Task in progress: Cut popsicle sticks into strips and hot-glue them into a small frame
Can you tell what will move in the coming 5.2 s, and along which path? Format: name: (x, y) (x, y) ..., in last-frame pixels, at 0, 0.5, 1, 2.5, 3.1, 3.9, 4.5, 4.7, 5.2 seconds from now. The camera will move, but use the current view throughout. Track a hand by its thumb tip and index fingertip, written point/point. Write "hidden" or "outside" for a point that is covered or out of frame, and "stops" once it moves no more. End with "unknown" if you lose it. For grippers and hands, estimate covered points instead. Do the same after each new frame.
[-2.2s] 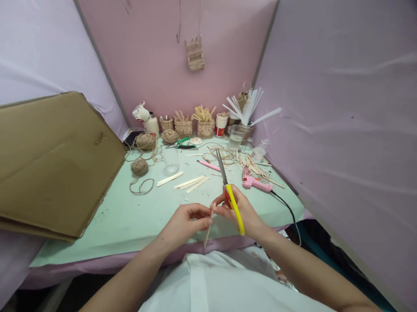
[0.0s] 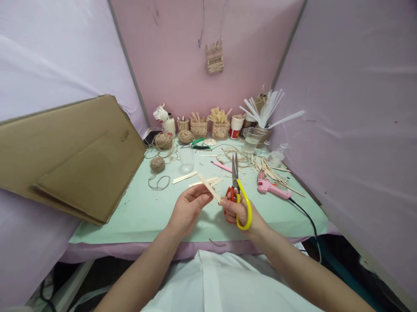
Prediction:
yellow and red handled scissors: (237, 187) (237, 181) (240, 185) (239, 185) (250, 167) (244, 165) (245, 166) (238, 162) (219, 164)
wooden popsicle stick: (210, 188) (191, 169) hidden (185, 175) stops
wooden popsicle stick: (203, 182) (203, 182) (203, 182) (209, 175) (222, 179) (229, 180) (228, 185) (220, 179) (218, 178)
wooden popsicle stick: (209, 182) (209, 182) (209, 182) (209, 182) (227, 181) (231, 178) (229, 185) (220, 179) (219, 178)
left hand: (208, 195)/(209, 186) (193, 176)/(192, 174) unknown
right hand: (221, 199)/(230, 199) (224, 194)/(234, 193) (238, 197)/(247, 196) (239, 198)/(246, 195) (233, 174)/(243, 175) (237, 174)/(245, 172) (234, 176)/(243, 174) (232, 173)/(239, 172) (226, 169)/(222, 167)

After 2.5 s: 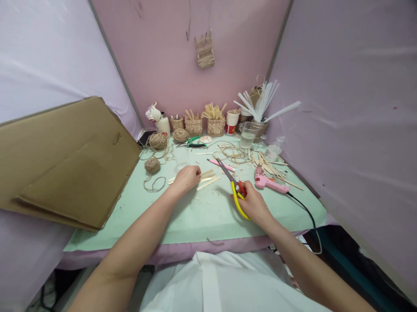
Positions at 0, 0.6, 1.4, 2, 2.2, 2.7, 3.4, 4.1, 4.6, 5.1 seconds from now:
yellow and red handled scissors: (234, 184) (244, 165) (237, 163) (239, 164) (233, 159) (213, 163) stops
wooden popsicle stick: (205, 174) (217, 178) (224, 179) (224, 184) (215, 178) (213, 177) (221, 180) (221, 183) (222, 185) (221, 188)
wooden popsicle stick: (207, 179) (222, 180) (226, 176) (224, 183) (215, 178) (213, 177) (221, 180) (222, 182) (223, 185) (221, 188)
left hand: (198, 176)/(200, 178) (222, 177)/(218, 179) (225, 182)/(225, 180) (226, 184)/(224, 183) (218, 179)/(215, 179) (216, 177)/(213, 177) (221, 184)/(221, 184) (221, 186)/(225, 187) (223, 192)/(227, 193) (221, 191)/(225, 191)
right hand: (236, 195)/(243, 193) (228, 172)/(239, 172) (232, 172)/(240, 170) (229, 174)/(239, 171) (228, 171)/(235, 169) (222, 166)/(218, 165) (227, 172)/(226, 173) (225, 180)/(223, 179) (223, 184)/(224, 186) (224, 184)/(223, 185)

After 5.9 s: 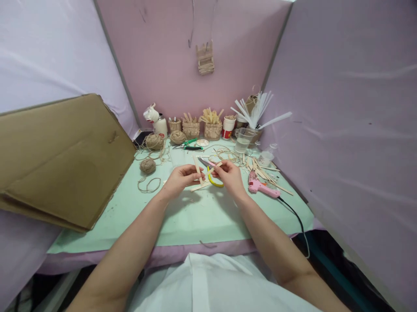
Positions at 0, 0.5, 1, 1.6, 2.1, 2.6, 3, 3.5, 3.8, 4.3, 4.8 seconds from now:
wooden popsicle stick: (198, 171) (206, 184) (205, 183) (207, 185) (203, 186) (196, 169) (215, 185) (217, 187) (217, 190) stops
wooden popsicle stick: (211, 188) (206, 186) (205, 185) (207, 186) (206, 188) (204, 180) (197, 180) stops
left hand: (202, 175)/(203, 170) (210, 185)/(209, 187) (209, 183)/(208, 186) (210, 183)/(209, 187) (205, 180)/(204, 183) (200, 169)/(199, 171) (215, 189)/(219, 193) (218, 194)/(220, 194) (217, 195)/(221, 193) (215, 197)/(218, 198) (215, 199)/(216, 201)
right hand: (215, 166)/(216, 166) (205, 173)/(209, 176) (207, 174)/(210, 175) (208, 175)/(211, 176) (207, 176)/(210, 176) (210, 174)/(212, 171) (217, 180)/(216, 181) (219, 184)/(216, 178) (221, 187)/(214, 180) (221, 187)/(216, 181) (218, 188)/(214, 182)

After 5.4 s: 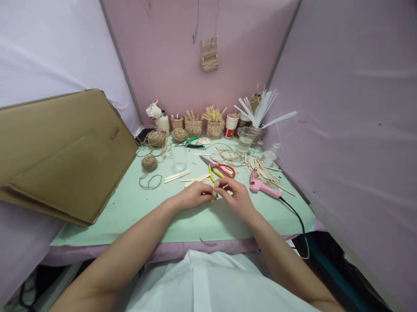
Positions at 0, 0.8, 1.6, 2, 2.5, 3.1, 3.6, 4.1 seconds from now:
wooden popsicle stick: (215, 191) (217, 186) (218, 190) (219, 189) (219, 193) (213, 202) (207, 199) (202, 191)
left hand: (214, 199)/(216, 201) (218, 200)/(218, 197) (216, 200)/(217, 200) (217, 199)/(217, 201) (219, 199)/(218, 202) (219, 189)/(220, 193) (217, 186)/(214, 189) (211, 179)/(208, 182)
right hand: (217, 188)/(215, 185) (218, 185)/(219, 185) (219, 192)/(219, 192) (219, 193)/(219, 190) (223, 186)/(223, 193) (220, 184)/(226, 192) (220, 179)/(221, 183) (222, 175)/(221, 171)

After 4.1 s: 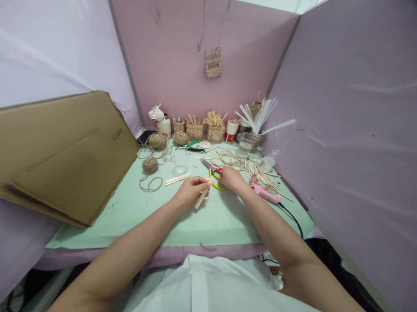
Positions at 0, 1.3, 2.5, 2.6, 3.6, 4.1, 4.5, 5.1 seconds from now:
yellow and red handled scissors: (214, 170) (239, 215) (239, 217) (239, 217) (246, 227) (261, 223) (237, 212) (226, 209)
wooden popsicle stick: (203, 194) (204, 211) (206, 214) (206, 214) (211, 222) (214, 217) (211, 205) (208, 206)
left hand: (213, 183)/(209, 186) (220, 201)/(214, 204) (221, 205)/(216, 208) (221, 205)/(216, 208) (225, 214)/(222, 214) (228, 210)/(224, 211) (221, 191)/(217, 195) (215, 192)/(212, 195)
right hand: (223, 179)/(222, 175) (241, 227)/(240, 235) (243, 230)/(239, 238) (243, 229)/(239, 238) (243, 237)/(250, 250) (257, 232)/(259, 246) (232, 223)/(236, 227) (221, 217)/(224, 223)

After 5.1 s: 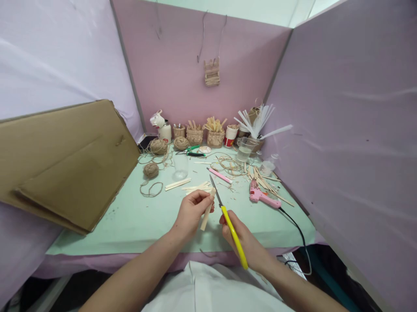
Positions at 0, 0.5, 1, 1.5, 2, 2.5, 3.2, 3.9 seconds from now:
yellow and red handled scissors: (225, 214) (226, 215) (227, 217) (236, 225) (241, 235) (244, 234) (249, 205) (235, 208)
wooden popsicle stick: (208, 211) (210, 213) (211, 216) (211, 224) (210, 233) (206, 232) (216, 247) (209, 222)
left hand: (215, 196)/(212, 200) (216, 198)/(214, 204) (218, 199)/(214, 205) (222, 208)/(216, 212) (224, 217)/(217, 220) (221, 221)/(216, 224) (225, 233)/(225, 240) (216, 204)/(214, 210)
right hand: (221, 222)/(224, 228) (222, 221)/(225, 231) (222, 223)/(226, 232) (232, 234)/(239, 244) (237, 245)/(248, 257) (244, 251)/(253, 254) (226, 224)/(236, 216) (225, 220)/(231, 222)

